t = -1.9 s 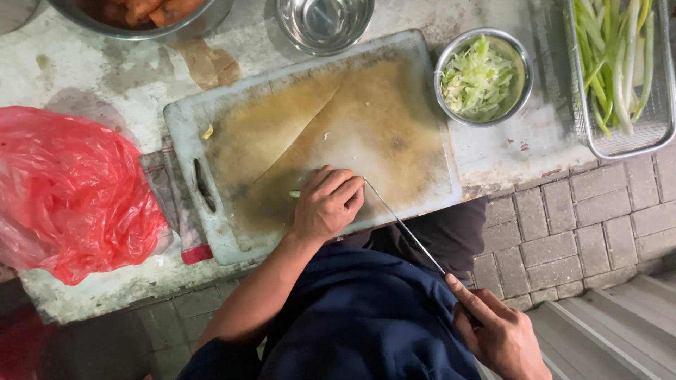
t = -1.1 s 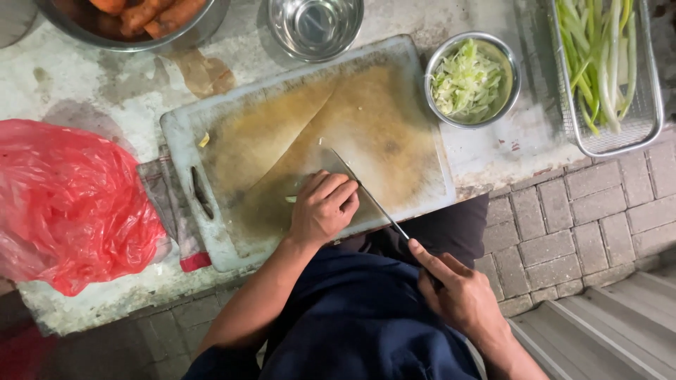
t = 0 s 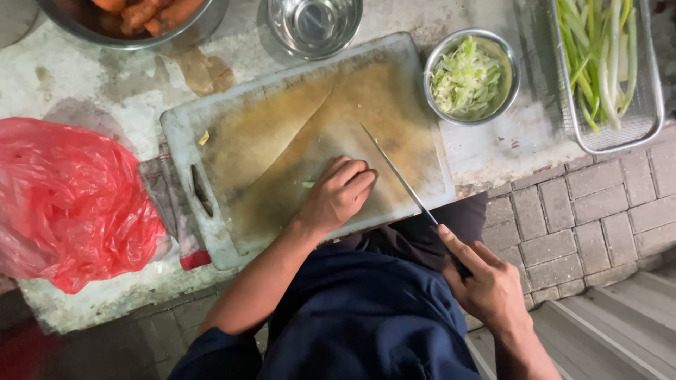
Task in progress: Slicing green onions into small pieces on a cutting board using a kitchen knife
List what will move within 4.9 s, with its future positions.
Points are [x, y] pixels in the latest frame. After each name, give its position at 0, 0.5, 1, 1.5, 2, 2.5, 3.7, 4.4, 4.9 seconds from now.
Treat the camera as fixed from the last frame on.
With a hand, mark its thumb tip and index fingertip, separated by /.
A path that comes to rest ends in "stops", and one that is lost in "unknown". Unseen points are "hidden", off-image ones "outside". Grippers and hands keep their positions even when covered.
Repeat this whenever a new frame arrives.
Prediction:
kitchen knife with black handle: [414, 196] [372, 160] [391, 192] [386, 186] [369, 158] [391, 192] [358, 151] [401, 209] [376, 178]
right hand: [449, 259]/[443, 228] [410, 220]/[397, 194] [428, 253]/[414, 224] [416, 243]/[407, 212] [407, 219]/[395, 190] [429, 254]/[417, 225] [398, 212]/[382, 182] [441, 270]/[432, 235] [416, 238]/[404, 210]

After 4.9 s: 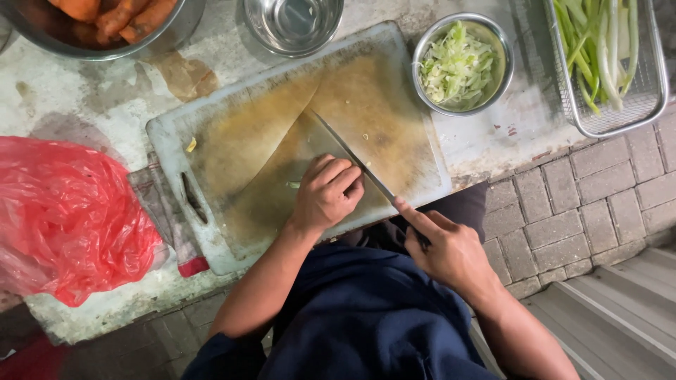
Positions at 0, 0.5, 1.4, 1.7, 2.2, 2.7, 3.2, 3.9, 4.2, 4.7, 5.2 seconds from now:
kitchen knife with black handle: [369, 174] [345, 147] [386, 193] [353, 155] [358, 159] [401, 206] [361, 164] [368, 171] [401, 206] [373, 177] [336, 133]
right hand: [413, 233]/[398, 205] [386, 201]/[370, 171] [428, 252]/[416, 215] [394, 210]/[379, 178] [397, 217]/[381, 182] [444, 268]/[428, 222] [400, 224]/[385, 191] [411, 229]/[396, 193] [445, 267]/[428, 222] [412, 236]/[398, 204] [381, 192]/[364, 162]

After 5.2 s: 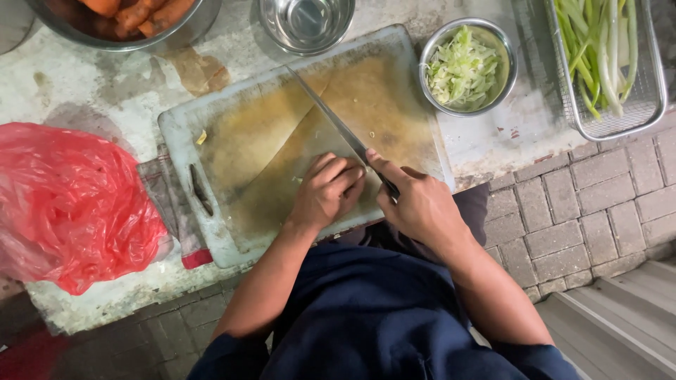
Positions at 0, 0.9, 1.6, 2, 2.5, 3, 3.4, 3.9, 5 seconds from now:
kitchen knife with black handle: [343, 130] [406, 206] [343, 131] [354, 144] [410, 207] [375, 171] [339, 127] [375, 176] [338, 139]
left hand: [362, 172]/[362, 177] [354, 163]/[357, 172] [362, 170]/[361, 173] [359, 167]/[360, 171] [352, 162]/[356, 172] [354, 164]/[360, 168] [362, 168]/[360, 172] [357, 165]/[356, 172] [351, 173]/[348, 177]
right hand: [385, 189]/[370, 159] [450, 271]/[434, 224] [386, 191]/[369, 163] [396, 203]/[382, 178] [456, 269]/[439, 224] [414, 226]/[401, 193] [383, 187]/[366, 158] [416, 238]/[399, 201] [386, 201]/[361, 168]

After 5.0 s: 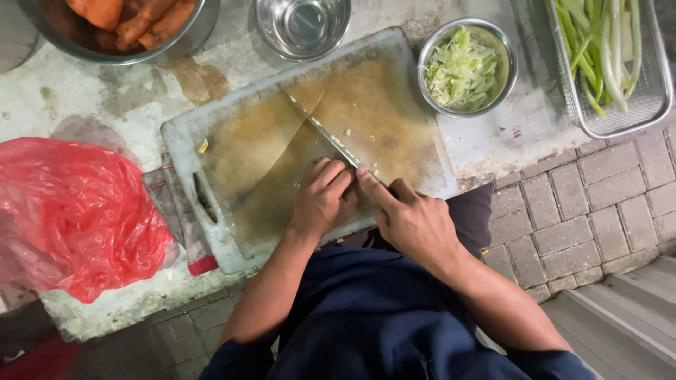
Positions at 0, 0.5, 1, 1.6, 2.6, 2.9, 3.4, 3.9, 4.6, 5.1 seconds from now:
kitchen knife with black handle: [338, 145] [452, 136] [501, 96] [537, 122] [455, 213] [449, 219] [442, 236] [427, 237] [482, 207] [520, 188]
pale green onion stalk: [301, 184] [317, 189] [317, 189] [317, 189] [317, 189] [317, 189] [317, 189] [317, 189] hidden hidden
chopped green onion bits: [336, 140] [440, 110] [476, 60] [488, 78] hidden hidden hidden hidden hidden hidden
left hand: [353, 177]/[350, 182] [428, 187]/[425, 152] [528, 145]/[546, 97] [495, 117]/[508, 66] [353, 113]/[357, 104] [348, 136]/[366, 136] [368, 169]/[384, 167] [374, 169]/[377, 155] [454, 103]/[460, 115] [471, 57]/[447, 73]
right hand: [388, 205]/[362, 173] [495, 200]/[486, 169] [534, 166]/[537, 137] [569, 183]/[576, 156] [495, 262]/[481, 237] [484, 264]/[471, 242] [479, 279]/[467, 255] [461, 274]/[448, 252] [508, 261]/[502, 229] [542, 254]/[538, 225]

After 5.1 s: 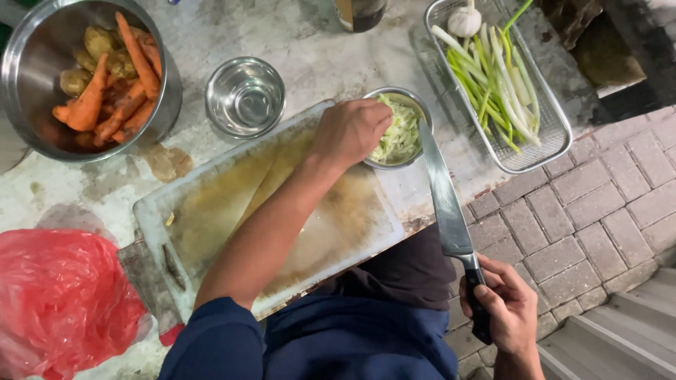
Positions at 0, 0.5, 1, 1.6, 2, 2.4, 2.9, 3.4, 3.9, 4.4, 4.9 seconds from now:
kitchen knife with black handle: [452, 225] [438, 232] [405, 255] [350, 257] [351, 267] [343, 259] [346, 265] [351, 270] [321, 247] [318, 248] [341, 264]
pale green onion stalk: hidden hidden [265, 263] [259, 262] [238, 282] [242, 272] [243, 252] [241, 248] [239, 254] [237, 256] [242, 252]
left hand: [388, 117]/[369, 132] [385, 132]/[353, 150] [289, 232]/[289, 220] [300, 233]/[300, 230] [302, 240]/[303, 247] [298, 239]/[300, 246] [295, 238]/[299, 242] [294, 236]/[299, 240] [296, 241]/[300, 244] [295, 241]/[295, 253] [296, 242]/[302, 242]
right hand: [479, 287]/[474, 258] [465, 296]/[461, 265] [417, 307]/[423, 273] [383, 307]/[371, 272] [380, 321]/[369, 285] [381, 315]/[366, 280] [392, 319]/[370, 284] [394, 321]/[372, 289] [367, 298]/[340, 264] [363, 305]/[338, 265] [390, 331]/[366, 287]

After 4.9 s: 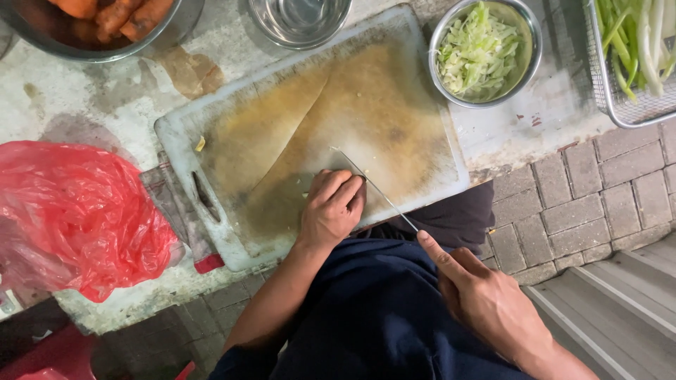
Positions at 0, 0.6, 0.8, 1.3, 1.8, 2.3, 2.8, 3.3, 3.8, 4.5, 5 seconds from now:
kitchen knife with black handle: [396, 209] [361, 173] [365, 178] [393, 207] [371, 185] [354, 162] [387, 196] [362, 169] [355, 159] [375, 185] [344, 153]
left hand: [351, 181]/[360, 182] [359, 182]/[359, 193] [362, 182]/[359, 192] [356, 177]/[358, 188] [356, 180]/[360, 187] [361, 181]/[364, 187] [358, 175]/[356, 188] [357, 176]/[361, 186] [362, 179]/[363, 188] [357, 176]/[355, 189] [364, 185]/[364, 189]
right hand: [444, 281]/[423, 235] [409, 230]/[381, 192] [413, 237]/[385, 194] [441, 280]/[418, 230] [414, 248]/[394, 204] [403, 222]/[373, 180] [433, 260]/[411, 212] [409, 228]/[382, 189] [403, 209]/[380, 165] [418, 245]/[400, 196] [396, 205]/[370, 161]

